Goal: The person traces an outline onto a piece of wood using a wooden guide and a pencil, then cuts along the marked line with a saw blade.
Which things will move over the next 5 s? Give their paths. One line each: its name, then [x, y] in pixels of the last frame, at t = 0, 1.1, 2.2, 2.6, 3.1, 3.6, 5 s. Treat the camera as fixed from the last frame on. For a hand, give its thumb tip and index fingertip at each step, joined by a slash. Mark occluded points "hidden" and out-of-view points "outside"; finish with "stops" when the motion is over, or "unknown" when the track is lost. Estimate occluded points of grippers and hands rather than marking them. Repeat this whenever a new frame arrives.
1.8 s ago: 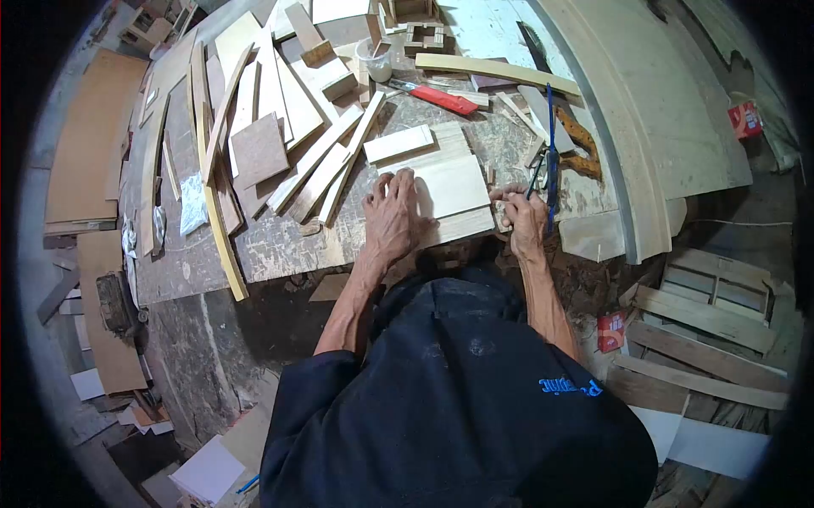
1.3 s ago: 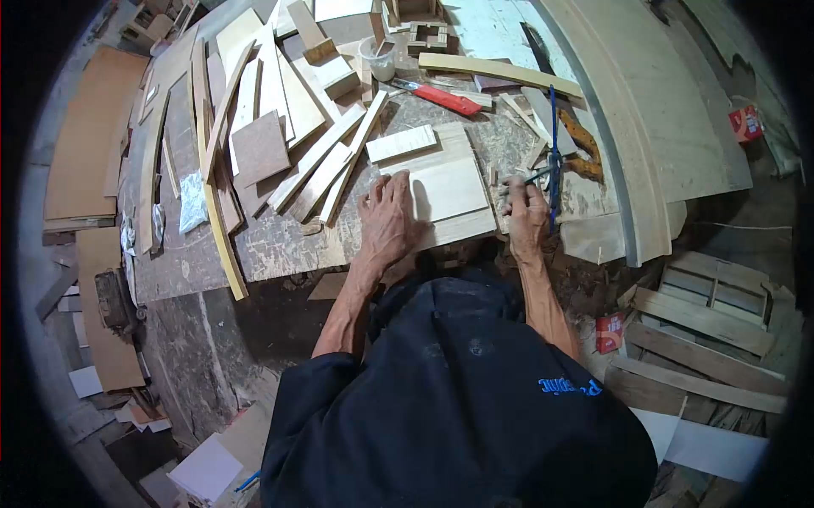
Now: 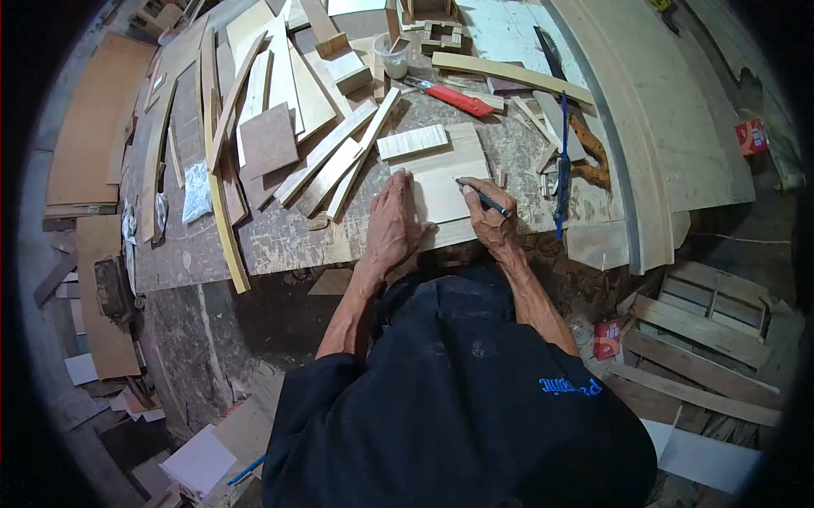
dark pencil: [483, 197] [486, 195] [486, 194] [487, 193] [489, 193] [512, 189] [476, 234]
flat wooden guide strip: [328, 177] [328, 177] [347, 168] [346, 169] [349, 171] [351, 176] [435, 195]
small pale plywood panel: [445, 192] [470, 189] stops
left hand: [428, 227]/[400, 172] [353, 154]/[334, 130] [362, 175]/[354, 142] [374, 176]/[359, 148] [365, 187]/[362, 154] [360, 189]/[362, 158] [427, 201]/[397, 175]
right hand: [470, 190]/[466, 181] [471, 185]/[464, 177] [470, 184]/[465, 176] [471, 183]/[466, 176] [475, 184]/[469, 172] [501, 176]/[494, 160] [457, 240]/[466, 225]

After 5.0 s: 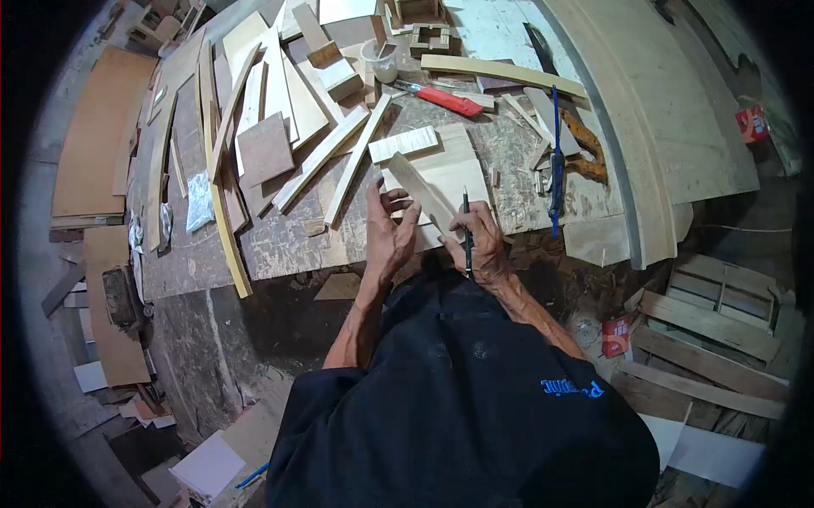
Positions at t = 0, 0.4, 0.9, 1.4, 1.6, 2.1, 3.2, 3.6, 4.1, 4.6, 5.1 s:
dark pencil: [467, 234] [469, 234] [480, 197] [491, 204] [482, 195] [481, 187] [482, 190] [482, 189] [486, 188] [499, 191] [478, 194]
left hand: [416, 202]/[386, 178] [402, 182]/[421, 179] [422, 182]/[442, 183] [422, 186]/[411, 173] [422, 186]/[401, 171] [425, 197]/[402, 167] [444, 253]/[423, 187] stops
right hand: [448, 240]/[456, 224] [436, 231]/[451, 224] [443, 195]/[458, 193] [476, 196]/[480, 188] [457, 210]/[467, 179] [460, 215]/[466, 174] [466, 224]/[466, 179] [468, 226]/[465, 176] [471, 222]/[469, 175] [485, 216]/[483, 175] [468, 217]/[462, 175]

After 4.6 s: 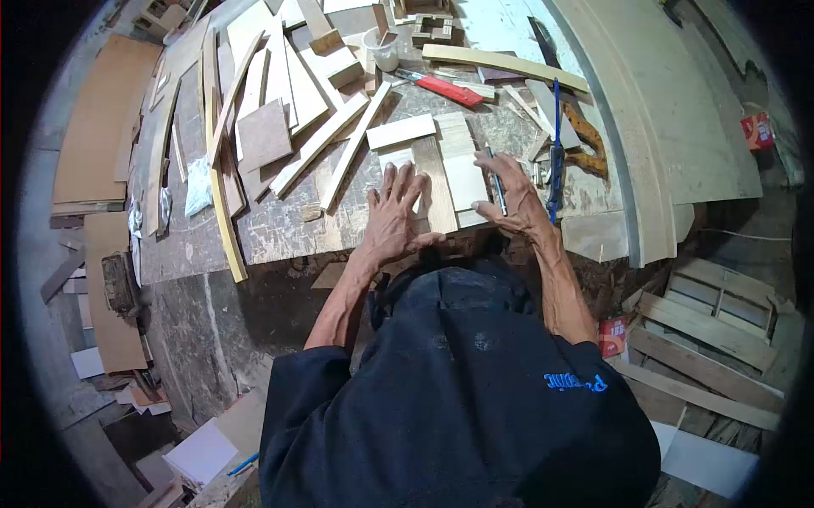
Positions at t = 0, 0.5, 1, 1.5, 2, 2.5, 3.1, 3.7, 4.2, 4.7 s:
dark pencil: [496, 180] [475, 182] [474, 182] [474, 182] [515, 176] [481, 180] [474, 182] [467, 180] [464, 180] [479, 181]
right hand: [481, 205]/[480, 163] [464, 205]/[458, 163] [463, 205]/[457, 163] [464, 206]/[457, 165] [504, 156]/[491, 145] [468, 172]/[465, 165] [461, 176]/[460, 168] [455, 178]/[456, 168] [454, 177]/[454, 167] [466, 174]/[464, 167]

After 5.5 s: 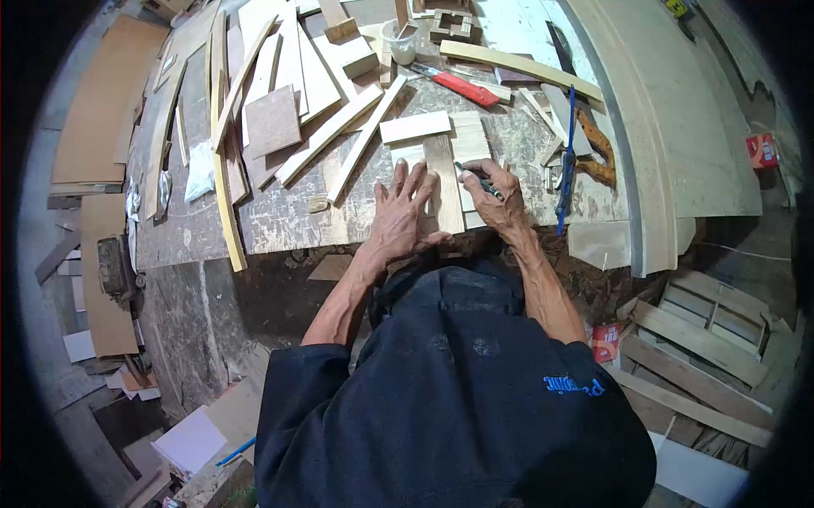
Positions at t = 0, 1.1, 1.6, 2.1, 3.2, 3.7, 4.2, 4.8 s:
dark pencil: [480, 180] [506, 206] [498, 184] [496, 168] [504, 186] [474, 185] [491, 178] [478, 186]
flat wooden guide strip: [443, 184] [434, 186] [415, 187] [405, 182] [379, 172] stops
small pale plywood panel: [463, 188] [463, 188] [459, 184] [458, 183] [454, 181] [442, 183] stops
left hand: [445, 239]/[433, 175] [437, 240]/[422, 176] [418, 240]/[404, 177] [417, 231]/[392, 177] [445, 214]/[428, 163] [438, 219]/[416, 179] stops
right hand: [468, 176]/[467, 169] [495, 208]/[495, 192] [482, 207]/[488, 170] [486, 206]/[483, 161] [495, 173]/[490, 163] [461, 175]/[462, 170] [478, 165]/[470, 161] [461, 175]/[462, 169]

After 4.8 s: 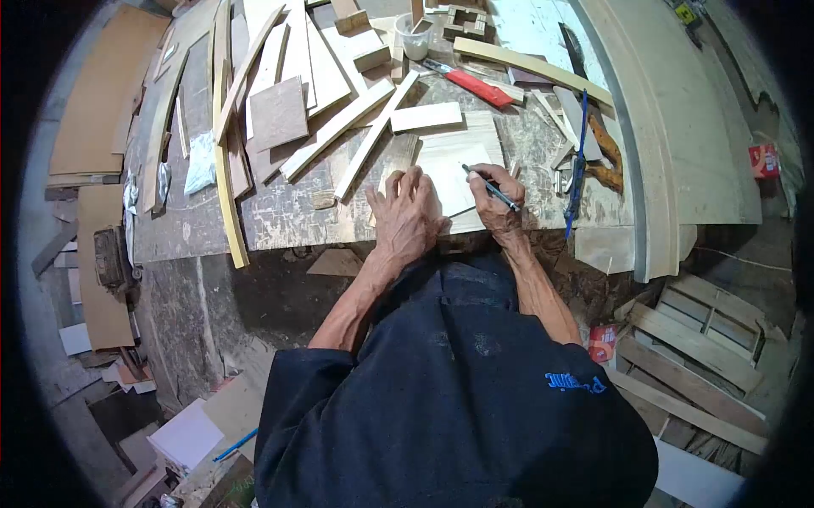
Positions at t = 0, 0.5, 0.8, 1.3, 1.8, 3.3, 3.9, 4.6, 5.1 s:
dark pencil: [491, 188] [490, 181] [489, 179] [486, 181] [486, 183] [487, 181] [491, 182] [507, 182] [499, 180]
left hand: [443, 222]/[426, 177] [442, 223]/[427, 179] [443, 223]/[428, 179] [443, 222]/[427, 179] [444, 222]/[428, 179] [445, 223]/[429, 179] [442, 222]/[426, 178] [452, 226]/[434, 179] [469, 230]/[444, 183]
right hand: [474, 176]/[475, 170] [475, 169]/[476, 163] [475, 168]/[476, 162] [472, 170]/[472, 166] [470, 178]/[469, 172] [475, 170]/[477, 165] [482, 168]/[486, 164] [495, 166]/[500, 162] [487, 166]/[491, 163]

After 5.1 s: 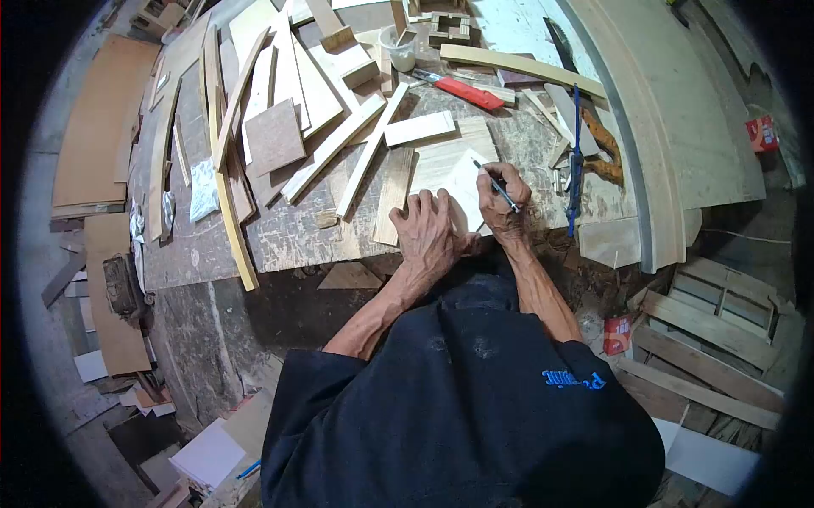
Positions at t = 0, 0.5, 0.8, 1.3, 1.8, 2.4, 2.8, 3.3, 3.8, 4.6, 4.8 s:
right hand: [482, 173]/[487, 170] [476, 176]/[481, 172] [479, 172]/[484, 167] [486, 170]/[490, 168] [486, 172]/[490, 169] [477, 176]/[480, 173] [475, 181]/[478, 177] [473, 185]/[475, 181] [475, 189]/[476, 186] [473, 184]/[476, 181] [475, 182]/[476, 178]

